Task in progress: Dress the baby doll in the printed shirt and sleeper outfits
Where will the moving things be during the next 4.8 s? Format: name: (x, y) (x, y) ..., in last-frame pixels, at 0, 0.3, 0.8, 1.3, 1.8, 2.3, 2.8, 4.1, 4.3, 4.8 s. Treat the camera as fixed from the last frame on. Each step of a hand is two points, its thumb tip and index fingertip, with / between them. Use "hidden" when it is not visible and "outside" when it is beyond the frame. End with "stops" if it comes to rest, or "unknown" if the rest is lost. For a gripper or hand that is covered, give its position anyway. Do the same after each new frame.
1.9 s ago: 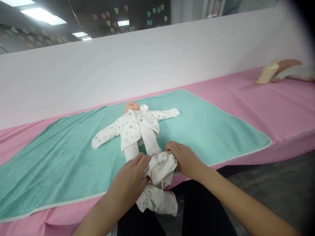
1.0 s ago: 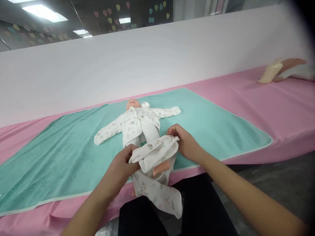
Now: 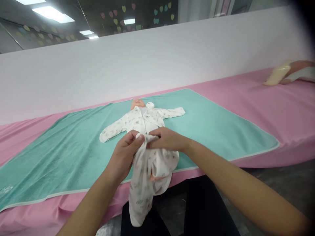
white printed baby pants: (150, 167) (149, 162) (147, 160) (147, 160) (146, 163) (143, 163) (147, 164) (151, 170) (142, 176) (148, 165)
left hand: (142, 137)/(141, 144) (142, 141)/(146, 144) (142, 141)/(147, 140) (140, 138)/(146, 136) (135, 139)/(142, 136) (137, 143)/(140, 138) (140, 150)/(145, 143) (143, 162)/(149, 152) (137, 149)/(143, 144) (143, 163)/(144, 154)
right hand: (149, 146)/(152, 146) (151, 132)/(154, 132) (149, 133)/(150, 132) (146, 144)/(144, 143) (147, 155)/(146, 151) (142, 154)/(138, 150) (148, 148)/(144, 143) (144, 151)/(139, 145) (139, 164)/(135, 162) (140, 145)/(138, 146)

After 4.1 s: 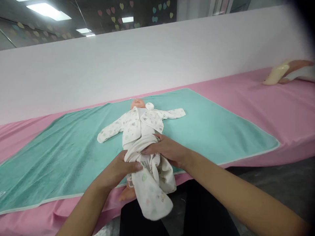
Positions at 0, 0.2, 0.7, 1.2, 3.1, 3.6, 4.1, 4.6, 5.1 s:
white printed baby pants: (150, 174) (140, 180) (148, 168) (144, 178) (133, 178) (135, 180) (134, 180) (141, 165) (139, 166)
left hand: (142, 165)/(148, 154) (136, 151)/(142, 146) (142, 166)/(142, 156) (129, 161)/(127, 155) (126, 173)/(115, 168) (127, 192)/(116, 167) (103, 153)/(112, 157) (124, 149)/(117, 157) (127, 135)/(129, 124)
right hand: (143, 154)/(138, 147) (137, 169)/(134, 166) (138, 148)/(136, 149) (140, 179)/(139, 174) (141, 166)/(122, 154) (142, 175)/(115, 159) (136, 163)/(122, 155) (146, 120)/(146, 120) (140, 132)/(141, 133)

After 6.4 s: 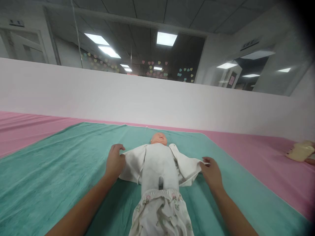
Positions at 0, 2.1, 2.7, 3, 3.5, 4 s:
white printed baby pants: (161, 213) (154, 205) (161, 198) (166, 189) (161, 184) (160, 174)
white printed baby shirt: (160, 163) (161, 152) stops
baby doll: (159, 172) (160, 170) (161, 167) (163, 164) (161, 161) (162, 157)
left hand: (121, 155)/(124, 149) (145, 181)/(156, 171) (147, 179)/(153, 166) (150, 177)/(153, 166) (146, 162)/(146, 158) (154, 146)/(152, 152)
right hand: (201, 161)/(202, 158) (182, 200)/(182, 191) (181, 171)/(174, 157) (177, 157)/(176, 157) (175, 162)/(171, 152) (176, 157)/(172, 158)

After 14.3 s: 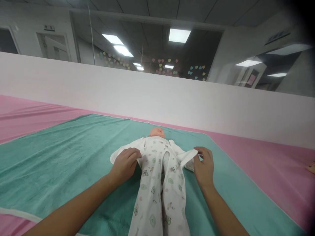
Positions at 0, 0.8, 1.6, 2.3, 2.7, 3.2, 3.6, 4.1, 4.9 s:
white printed baby shirt: (157, 148) (157, 150) (154, 149) (163, 155) (162, 150) (152, 151) (151, 152) (151, 155) (154, 160)
left hand: (134, 160)/(141, 161) (126, 145)/(123, 144) (125, 144)/(125, 146) (172, 139)/(174, 137) (161, 160)/(165, 157) (150, 171)/(151, 175) (150, 175)/(151, 171) (149, 175)/(137, 180) (157, 137)/(158, 140)
right hand: (196, 154)/(193, 151) (182, 158)/(186, 164) (185, 155)/(180, 152) (173, 159)/(169, 151) (177, 157)/(174, 155) unknown

